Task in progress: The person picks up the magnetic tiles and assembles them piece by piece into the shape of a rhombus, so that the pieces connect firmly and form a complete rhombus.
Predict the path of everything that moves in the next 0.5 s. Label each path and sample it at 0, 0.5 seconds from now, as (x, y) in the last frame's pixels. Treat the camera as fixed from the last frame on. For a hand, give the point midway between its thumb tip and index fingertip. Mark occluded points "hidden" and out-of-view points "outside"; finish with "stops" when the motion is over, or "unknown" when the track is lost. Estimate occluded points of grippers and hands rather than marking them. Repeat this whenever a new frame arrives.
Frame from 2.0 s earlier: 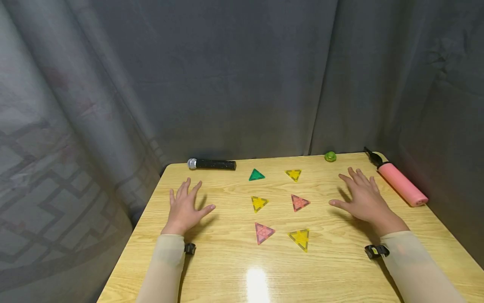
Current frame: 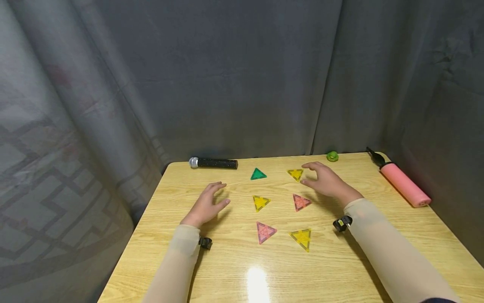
right hand: (306, 173) (297, 169)

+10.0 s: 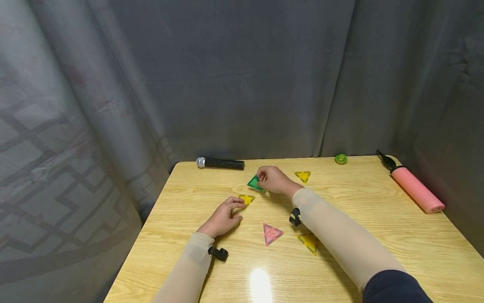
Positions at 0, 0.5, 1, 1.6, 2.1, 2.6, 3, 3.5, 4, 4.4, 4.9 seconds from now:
green triangular magnetic tile: (254, 183) (251, 185) (248, 187) (248, 189) (247, 191) (247, 191) (248, 191) (255, 189) (262, 186) (266, 184) (269, 183)
yellow triangular magnetic tile: (247, 199) (248, 199) (248, 199) (248, 199) (248, 199) (248, 200) (249, 200) (254, 198) (261, 195) (265, 193) (268, 192)
right hand: (260, 183) (257, 185) (254, 188) (253, 189) (254, 194) (257, 197) (258, 197) (264, 195) (272, 192) (276, 190) (279, 190)

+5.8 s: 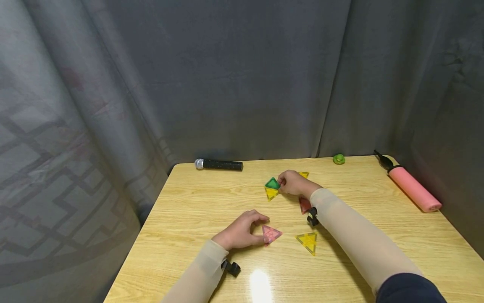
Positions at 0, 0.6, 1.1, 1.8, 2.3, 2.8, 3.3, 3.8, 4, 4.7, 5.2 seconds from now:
green triangular magnetic tile: (272, 183) (274, 183) (274, 183) (274, 184) (274, 184) (274, 184) (274, 184) (272, 185) (270, 185) (265, 189) (262, 191)
yellow triangular magnetic tile: (271, 193) (273, 193) (273, 193) (272, 193) (272, 193) (273, 193) (272, 193) (271, 194) (269, 195) (264, 198) (260, 201)
pink triangular magnetic tile: (270, 234) (270, 235) (270, 234) (267, 229) (265, 224) (263, 221) (259, 216) (254, 209) (251, 207) (243, 203) (240, 201)
left hand: (272, 233) (275, 239) (274, 239) (271, 234) (268, 227) (265, 221) (261, 215) (256, 210) (253, 208) (245, 203) (242, 201)
right hand: (282, 190) (284, 190) (284, 190) (284, 190) (284, 190) (284, 190) (283, 191) (283, 191) (281, 192) (276, 196) (272, 198)

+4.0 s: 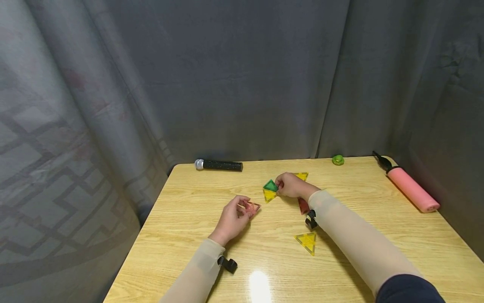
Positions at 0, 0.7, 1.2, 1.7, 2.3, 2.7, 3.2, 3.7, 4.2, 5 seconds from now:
green triangular magnetic tile: (270, 186) (265, 189) (262, 192) (258, 194) (252, 196) stops
yellow triangular magnetic tile: (268, 195) (264, 199) (260, 201) (256, 203) (251, 205) stops
pink triangular magnetic tile: (251, 207) (243, 204) (240, 201) (237, 200) (237, 200) (236, 200) (237, 201) (238, 202) stops
left hand: (253, 208) (245, 204) (242, 201) (240, 201) (240, 201) (239, 201) (241, 203) (243, 205) stops
right hand: (280, 193) (275, 197) (272, 199) (268, 201) (262, 203) (259, 206) stops

